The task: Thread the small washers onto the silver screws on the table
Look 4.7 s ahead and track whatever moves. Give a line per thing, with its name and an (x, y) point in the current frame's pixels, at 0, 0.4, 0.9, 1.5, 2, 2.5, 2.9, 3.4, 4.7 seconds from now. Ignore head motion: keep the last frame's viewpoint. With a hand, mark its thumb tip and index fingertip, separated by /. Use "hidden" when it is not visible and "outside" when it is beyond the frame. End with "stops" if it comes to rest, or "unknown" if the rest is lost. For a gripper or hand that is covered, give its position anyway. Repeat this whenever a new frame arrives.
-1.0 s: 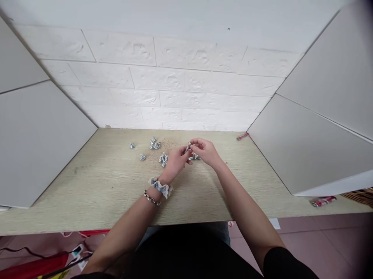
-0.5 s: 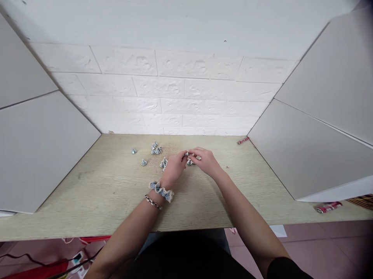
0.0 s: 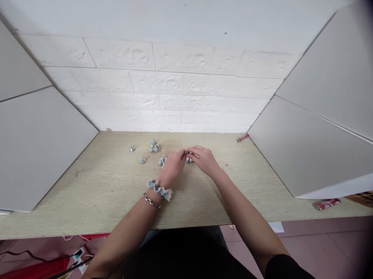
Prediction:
silver screw with washer: (187, 153) (188, 152) (184, 149) (179, 147) hidden hidden hidden hidden hidden
left hand: (186, 155)/(190, 155) (188, 156)/(194, 154) (193, 161)/(196, 166) (186, 148)/(185, 145) (187, 148)/(187, 143) (185, 146)/(178, 141) (183, 147)/(178, 142) (189, 149)/(184, 142) (191, 151)/(188, 143)
right hand: (188, 154)/(183, 152) (186, 153)/(193, 158) (189, 149)/(187, 137) (205, 151)/(183, 158) (198, 150)/(189, 144) (190, 155)/(181, 142) (202, 149)/(189, 148) (193, 152)/(182, 142) (186, 154)/(183, 156)

